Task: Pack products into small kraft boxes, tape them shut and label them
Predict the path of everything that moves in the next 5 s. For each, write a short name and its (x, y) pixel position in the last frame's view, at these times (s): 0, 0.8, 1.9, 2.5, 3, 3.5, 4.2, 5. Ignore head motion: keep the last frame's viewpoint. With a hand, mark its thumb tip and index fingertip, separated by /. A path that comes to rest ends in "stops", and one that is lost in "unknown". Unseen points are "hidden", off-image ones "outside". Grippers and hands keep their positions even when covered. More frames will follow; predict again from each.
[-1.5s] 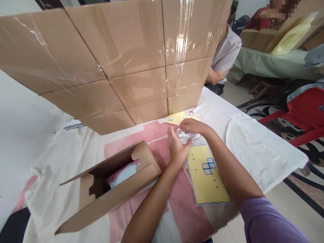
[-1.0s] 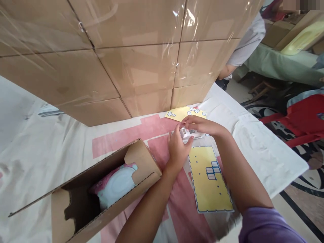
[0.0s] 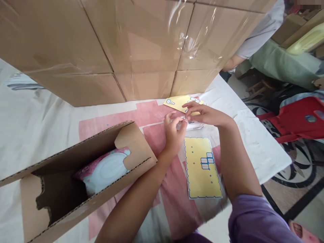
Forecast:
white tape dispenser: (192, 124) (192, 124) (193, 123) (193, 123) (190, 124) (189, 124) (193, 128) (211, 151)
strip of clear tape: hidden (176, 124) (175, 123) (174, 124) (173, 123) (173, 122) (172, 123) (153, 198)
left hand: (186, 120)/(186, 125) (176, 120)/(177, 124) (166, 120)/(167, 121) (163, 122)/(162, 124) (161, 124)/(163, 128) (163, 125)/(165, 126) (161, 124)/(163, 127) (130, 212)/(134, 220)
right hand: (188, 120)/(185, 121) (192, 130)/(191, 115) (192, 130)/(192, 118) (195, 125)/(194, 113) (187, 127)/(183, 122) (186, 127)/(184, 123) (188, 127)/(184, 123) (174, 206)/(163, 187)

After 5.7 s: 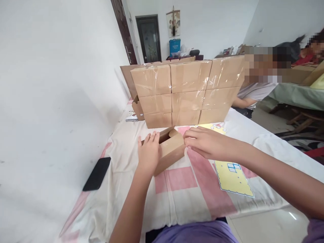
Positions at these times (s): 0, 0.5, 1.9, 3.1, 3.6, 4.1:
small kraft box: (166, 148) (169, 154) (169, 154) (164, 153) stops
strip of clear tape: (183, 140) (165, 144) (164, 147) (169, 145) stops
left hand: (157, 144)/(161, 133) (163, 152)/(168, 149) (169, 158)/(169, 151) (165, 159)/(169, 150) stops
right hand: (191, 145)/(191, 151) (174, 142)/(168, 147) (166, 147)/(167, 144) (171, 129)/(171, 128) (217, 129)/(217, 127) (223, 126)/(221, 128)

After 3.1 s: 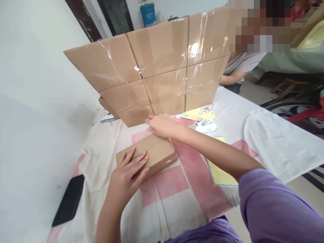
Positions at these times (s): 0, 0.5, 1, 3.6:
small blue-edged label sticker: hidden (209, 110) (211, 109) (178, 143)
right hand: (148, 127)/(150, 125) (206, 113)/(206, 111) (212, 108)/(211, 111) (180, 155)/(179, 156)

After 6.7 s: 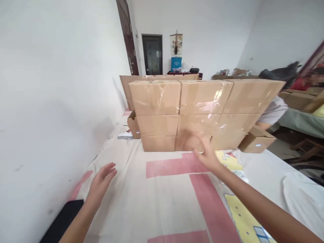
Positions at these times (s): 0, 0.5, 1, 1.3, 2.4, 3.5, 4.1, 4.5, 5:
small kraft box: (134, 126) (136, 118) (123, 121) (109, 136) outside outside (214, 232) (215, 232) (210, 226)
white printed food pouch: (125, 134) (126, 132) (113, 140) (101, 147) outside hidden hidden hidden hidden
left hand: (117, 168)/(115, 165) (120, 129)/(121, 131) unknown
right hand: (196, 146)/(196, 134) (126, 125)/(129, 116) (117, 127)/(118, 129) (106, 151)/(110, 154) outside (224, 213)/(214, 210) (260, 240)/(255, 217) (260, 238)/(247, 213) (242, 223)/(244, 198)

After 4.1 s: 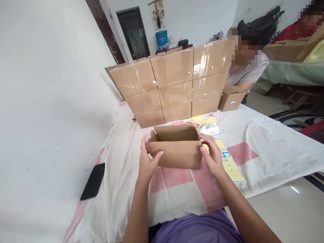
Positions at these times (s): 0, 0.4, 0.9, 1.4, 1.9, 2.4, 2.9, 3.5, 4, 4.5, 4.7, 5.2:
small kraft box: (175, 147) (175, 146) (175, 146) (175, 146) (174, 141) (175, 140) (177, 137) (172, 137) stops
left hand: (160, 150)/(147, 136) (157, 152)/(155, 151) (154, 148)/(151, 137) (155, 145)/(151, 130) (189, 150)/(182, 136) (182, 149)/(181, 137) (183, 149)/(180, 135) (209, 155)/(205, 148) (216, 135)/(211, 127) (205, 122)/(204, 127) (205, 124)/(204, 127) (203, 125)/(203, 128)
right hand: (201, 146)/(199, 136) (201, 145)/(196, 135) (196, 143)/(199, 131) (190, 134)/(187, 127) (194, 137)/(188, 136) (212, 121)/(208, 122) (203, 126)/(203, 128) (204, 125)/(203, 128) (205, 122)/(207, 124) (204, 124)/(205, 127) stops

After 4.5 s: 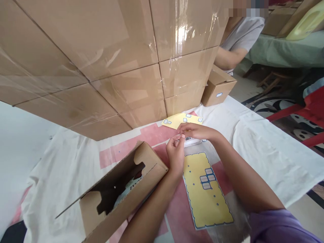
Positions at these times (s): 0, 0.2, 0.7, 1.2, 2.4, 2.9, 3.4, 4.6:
strip of clear tape: hidden hidden hidden (179, 137) (174, 141) stops
left hand: (183, 134)/(182, 139) (183, 136)/(182, 139) (180, 137)/(180, 140) (180, 137)/(179, 141) (170, 140)/(170, 142) (164, 141)/(163, 145) (162, 144)/(161, 147) (170, 141)/(161, 145)
right hand: (182, 136)/(183, 139) (183, 136)/(184, 139) (185, 134)/(183, 138) (187, 144)/(185, 134) stops

